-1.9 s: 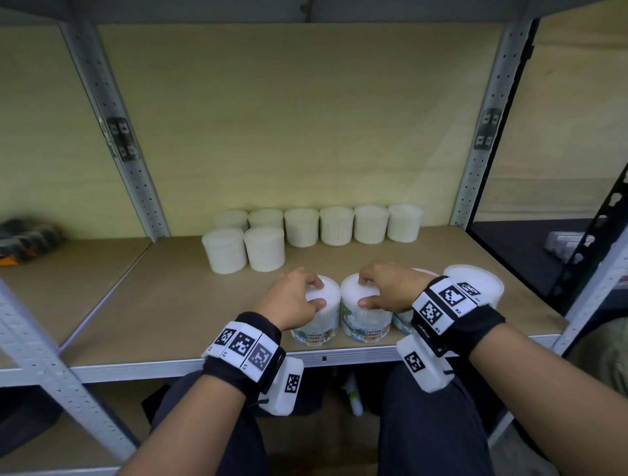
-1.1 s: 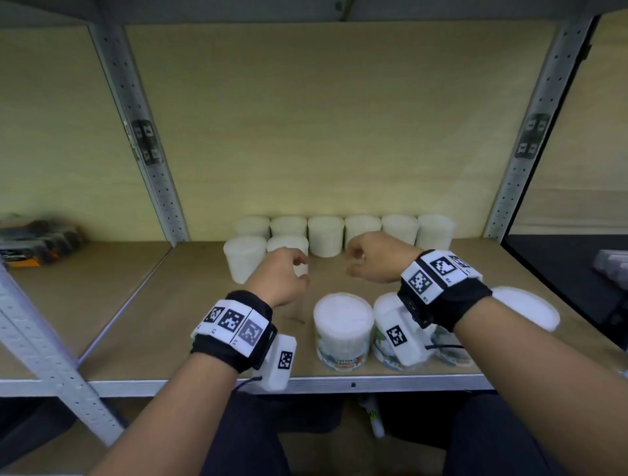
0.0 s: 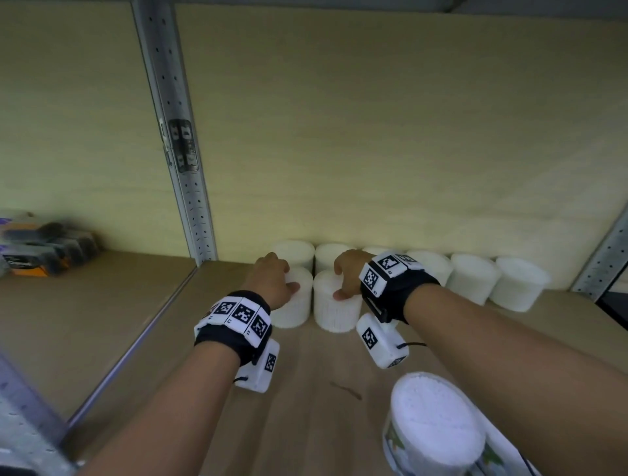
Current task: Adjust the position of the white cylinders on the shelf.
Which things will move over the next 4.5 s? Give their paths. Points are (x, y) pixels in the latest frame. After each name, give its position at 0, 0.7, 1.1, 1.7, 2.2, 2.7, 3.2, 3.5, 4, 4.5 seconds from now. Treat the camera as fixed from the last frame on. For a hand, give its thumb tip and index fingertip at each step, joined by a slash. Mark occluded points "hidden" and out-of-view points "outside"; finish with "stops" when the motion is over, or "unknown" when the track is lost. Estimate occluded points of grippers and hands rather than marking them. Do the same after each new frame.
left hand: (298, 279)/(286, 264) (297, 279)/(286, 265) (297, 280)/(286, 266) (296, 279)/(286, 265) (297, 280)/(286, 266) (297, 280)/(286, 267) (287, 285)/(295, 267) (272, 286)/(302, 273) (303, 282)/(287, 268) (275, 285)/(300, 275)
right hand: (329, 292)/(342, 269) (334, 279)/(339, 268) (323, 290)/(342, 281) (339, 277)/(333, 267) (328, 291)/(340, 272) (345, 292)/(329, 269) stops

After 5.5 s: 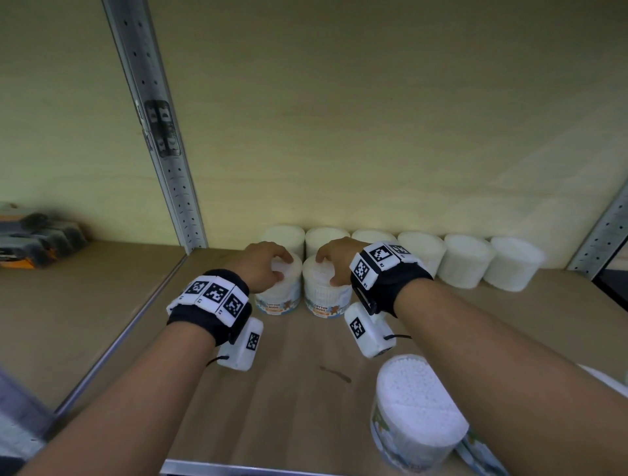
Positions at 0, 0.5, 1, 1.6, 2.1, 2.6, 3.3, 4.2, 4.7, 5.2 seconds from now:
white cylindrical tub: (279, 287) (278, 286) (279, 286) (268, 312) (251, 362) (251, 425) (248, 452) hidden hidden hidden
white cylindrical tub: (327, 289) (327, 288) (326, 289) (322, 312) (318, 367) (332, 425) (334, 419) hidden hidden hidden
left hand: (282, 273)/(289, 257) (285, 270)/(284, 252) (286, 272)/(284, 253) (277, 298)/(276, 275) (258, 345)/(262, 316) (263, 400)/(264, 361) (351, 327)/(348, 292) (493, 245)/(472, 228) (485, 251)/(463, 237) (485, 251)/(465, 235)
right hand: (331, 271)/(322, 252) (331, 274)/(322, 253) (330, 271)/(328, 256) (330, 302)/(326, 277) (324, 359)/(311, 322) (344, 423)/(317, 368) (393, 341)/(389, 320) (518, 243)/(524, 236) (510, 249)/(522, 241) (537, 244)/(509, 239)

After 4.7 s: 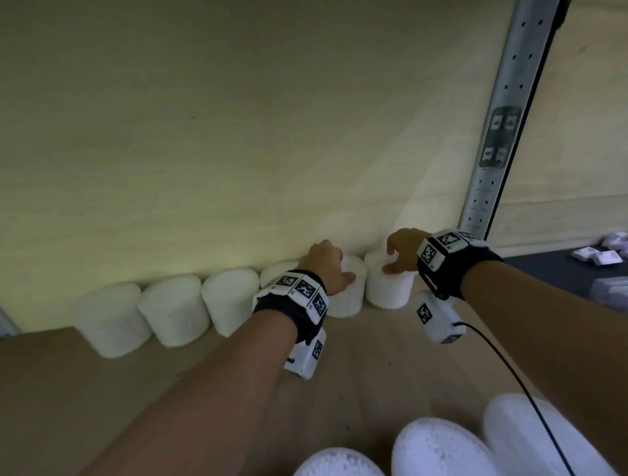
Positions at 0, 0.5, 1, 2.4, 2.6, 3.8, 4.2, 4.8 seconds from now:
left hand: (354, 272)/(336, 258) (354, 272)/(337, 256) (353, 272)/(337, 256) (353, 272)/(337, 256) (353, 272)/(337, 257) (339, 266)/(345, 251) (359, 269)/(338, 259) (334, 274)/(353, 254)
right hand: (381, 264)/(395, 252) (401, 256)/(380, 253) (375, 261)/(393, 243) (389, 271)/(382, 248) (403, 268)/(378, 250) (384, 267)/(384, 247) stops

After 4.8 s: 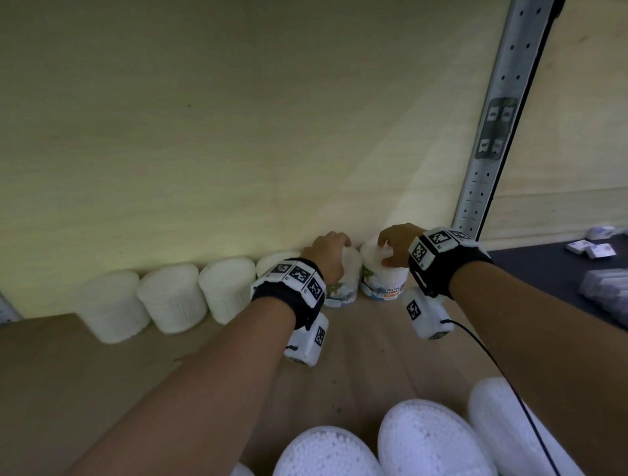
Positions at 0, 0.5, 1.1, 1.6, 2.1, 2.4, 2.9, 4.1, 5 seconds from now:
white cylindrical tub: (341, 280) (342, 280) (340, 281) (341, 284) (354, 323) (368, 353) (385, 374) (380, 377) (380, 377)
white cylindrical tub: (383, 272) (382, 271) (383, 271) (385, 277) (404, 313) (436, 349) (448, 356) (445, 347) hidden
white cylindrical tub: (274, 263) (274, 263) (274, 263) (274, 263) (274, 263) (274, 263) (274, 263) (274, 263) (284, 286)
left hand: (329, 264)/(348, 245) (353, 257)/(336, 247) (350, 265)/(339, 248) (352, 269)/(341, 252) (367, 314)/(357, 286) (380, 349)/(375, 312) (398, 384)/(402, 344) (319, 325)/(320, 295) (235, 280)/(229, 263)
right hand: (380, 259)/(381, 239) (378, 261)/(382, 244) (380, 259)/(382, 241) (382, 269)/(385, 249) (410, 309)/(416, 289) (437, 356)/(438, 310) (456, 368)/(451, 328) (381, 299)/(389, 290) (270, 274)/(291, 263)

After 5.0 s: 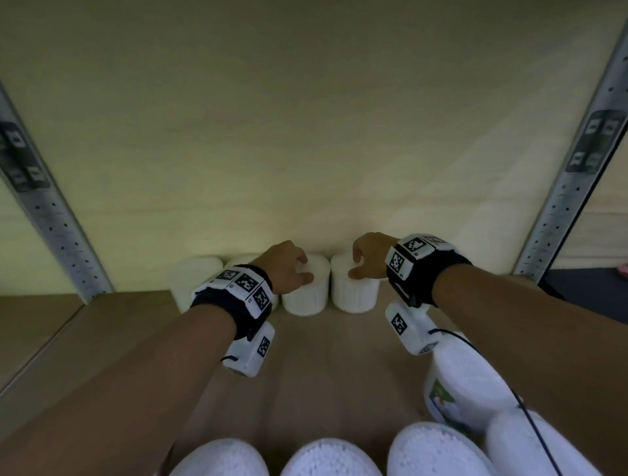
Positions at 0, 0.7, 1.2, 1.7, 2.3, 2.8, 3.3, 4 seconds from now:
right hand: (346, 271)/(362, 263) (372, 263)/(350, 267) (348, 275)/(362, 254) (371, 265)/(346, 259) (345, 274)/(361, 255) (368, 271)/(345, 257) stops

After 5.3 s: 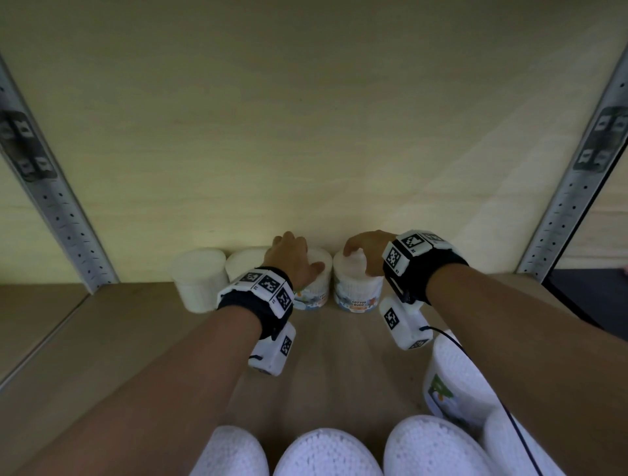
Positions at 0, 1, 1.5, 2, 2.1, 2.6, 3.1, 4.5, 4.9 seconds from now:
white cylindrical tub: (309, 282) (309, 282) (308, 307) (311, 348) (310, 357) (317, 376) (313, 370) (346, 386) (346, 386)
white cylindrical tub: (357, 282) (358, 282) (364, 306) (374, 351) (377, 360) (386, 375) (389, 372) (416, 385) (416, 385)
left hand: (323, 261)/(303, 249) (316, 268)/(314, 249) (322, 297)/(319, 274) (313, 349)/(320, 316) (316, 361)/(323, 329) (326, 397)/(343, 364) (321, 372)/(323, 331) (205, 269)/(202, 253) (205, 269)/(201, 254)
right hand: (367, 265)/(345, 249) (369, 267)/(346, 251) (371, 277)/(358, 265) (388, 338)/(361, 308) (403, 364)/(371, 327) (415, 390)/(380, 348) (387, 365)/(370, 332) (239, 272)/(265, 259) (244, 271)/(263, 252)

